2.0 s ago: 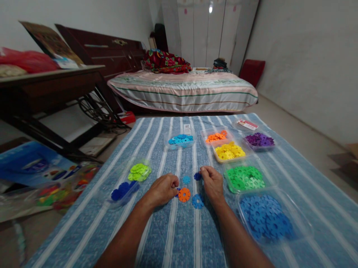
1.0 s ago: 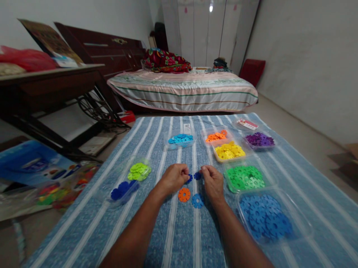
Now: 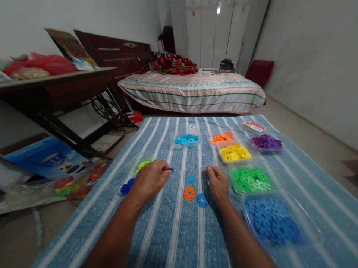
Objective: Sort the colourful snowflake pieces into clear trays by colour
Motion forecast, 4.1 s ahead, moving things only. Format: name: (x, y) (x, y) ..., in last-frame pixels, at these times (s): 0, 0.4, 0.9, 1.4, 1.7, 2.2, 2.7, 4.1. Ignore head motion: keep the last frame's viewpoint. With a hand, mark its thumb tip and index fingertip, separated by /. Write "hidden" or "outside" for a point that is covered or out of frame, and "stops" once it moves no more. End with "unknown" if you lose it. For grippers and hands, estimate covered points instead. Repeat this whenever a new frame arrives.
orange snowflake piece: (189, 194) (189, 194) (189, 194) (193, 194) (189, 196) (214, 136) (226, 143) (226, 143)
left hand: (170, 171)/(168, 176) (142, 174)/(141, 178) (187, 195)/(185, 192) (190, 196)/(189, 194) (190, 193)/(185, 193) (215, 133)/(210, 134) (193, 172)/(191, 172) (201, 199)/(198, 196)

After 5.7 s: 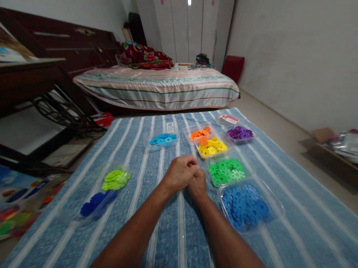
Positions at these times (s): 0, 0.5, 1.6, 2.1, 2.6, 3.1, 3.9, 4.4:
clear tray for dark blue and lime pieces: (105, 194) (105, 194) (105, 194) (105, 194) (105, 194) (105, 194) (105, 194) (99, 202)
bunch of dark blue and lime snowflake pieces: (109, 191) (109, 191) (109, 191) (109, 191) (109, 191) (109, 191) (109, 191) (99, 201)
left hand: (196, 168)/(198, 168) (161, 139)/(164, 139) (159, 133)/(160, 136) (214, 163)/(213, 166) (187, 170)/(189, 169) (167, 187)/(168, 191) (164, 192)/(166, 197) (118, 188)/(116, 180)

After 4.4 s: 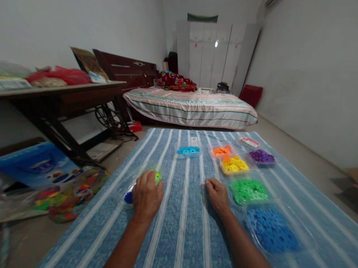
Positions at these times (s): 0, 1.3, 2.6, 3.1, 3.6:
clear tray for dark blue and lime pieces: (141, 189) (202, 167) stops
clear tray of light blue pieces: (188, 152) (188, 152) hidden (201, 146) (200, 146)
bunch of dark blue and lime snowflake pieces: (141, 189) (204, 166) stops
left hand: (160, 180)/(158, 173) (203, 172)/(206, 173) unknown
right hand: (207, 181)/(204, 184) (201, 200)/(196, 193) (199, 209)/(198, 206) stops

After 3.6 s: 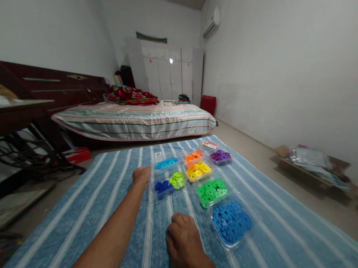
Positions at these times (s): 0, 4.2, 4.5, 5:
left hand: (150, 167)/(149, 169) (144, 200)/(144, 196) stops

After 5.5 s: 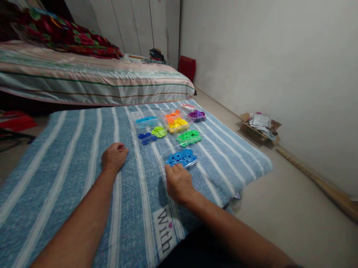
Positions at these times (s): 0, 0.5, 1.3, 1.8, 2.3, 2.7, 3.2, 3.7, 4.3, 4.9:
clear tray for blue pieces: (182, 159) (169, 164) (153, 174) (133, 158) (130, 150) (151, 151) (211, 166) (208, 164) stops
clear tray for green pieces: (189, 138) (189, 138) (189, 138) (189, 138) (189, 138) (189, 138) (189, 138) (189, 138) (167, 164) (130, 145)
bunch of blue snowflake pieces: (182, 159) (169, 164) (142, 175) (116, 158) (111, 153) (98, 161) stops
bunch of green snowflake pieces: (189, 138) (189, 138) (189, 138) (189, 138) (189, 138) (189, 138) (189, 138) (189, 138) (165, 163) (114, 152)
left hand: (125, 150)/(123, 147) (129, 151)/(126, 150) (133, 149)/(138, 152) (111, 143)/(133, 148) (118, 144)/(129, 147) (124, 145)/(128, 146) (126, 146)/(129, 146) (126, 147)/(129, 148) (122, 146)/(129, 147) (109, 144)/(123, 147)
right hand: (170, 177)/(166, 173) (172, 176)/(170, 174) (162, 170)/(167, 167) (132, 143)/(146, 148) (141, 133)/(144, 144) (162, 136)/(167, 147) (220, 160)/(216, 157) (206, 145)/(206, 145) (174, 153)/(174, 156) (141, 132)/(145, 139)

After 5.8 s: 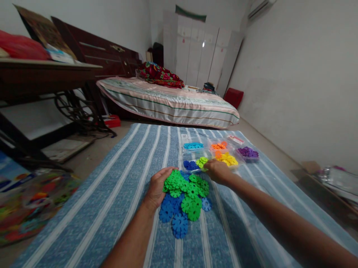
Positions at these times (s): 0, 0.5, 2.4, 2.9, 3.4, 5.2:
clear tray for dark blue and lime pieces: (195, 165) (181, 190) (150, 160) stops
clear tray for yellow pieces: (227, 160) (227, 160) (223, 164) (179, 189) hidden (235, 171)
bunch of dark blue and lime snowflake pieces: (196, 165) (183, 194) (162, 229) stops
bunch of yellow snowflake pieces: (227, 159) (227, 159) (222, 164) (179, 194) hidden (184, 196)
right hand: (208, 171)/(207, 172) (194, 168)/(196, 175) (233, 165)/(231, 169) (187, 170)/(184, 175) unknown

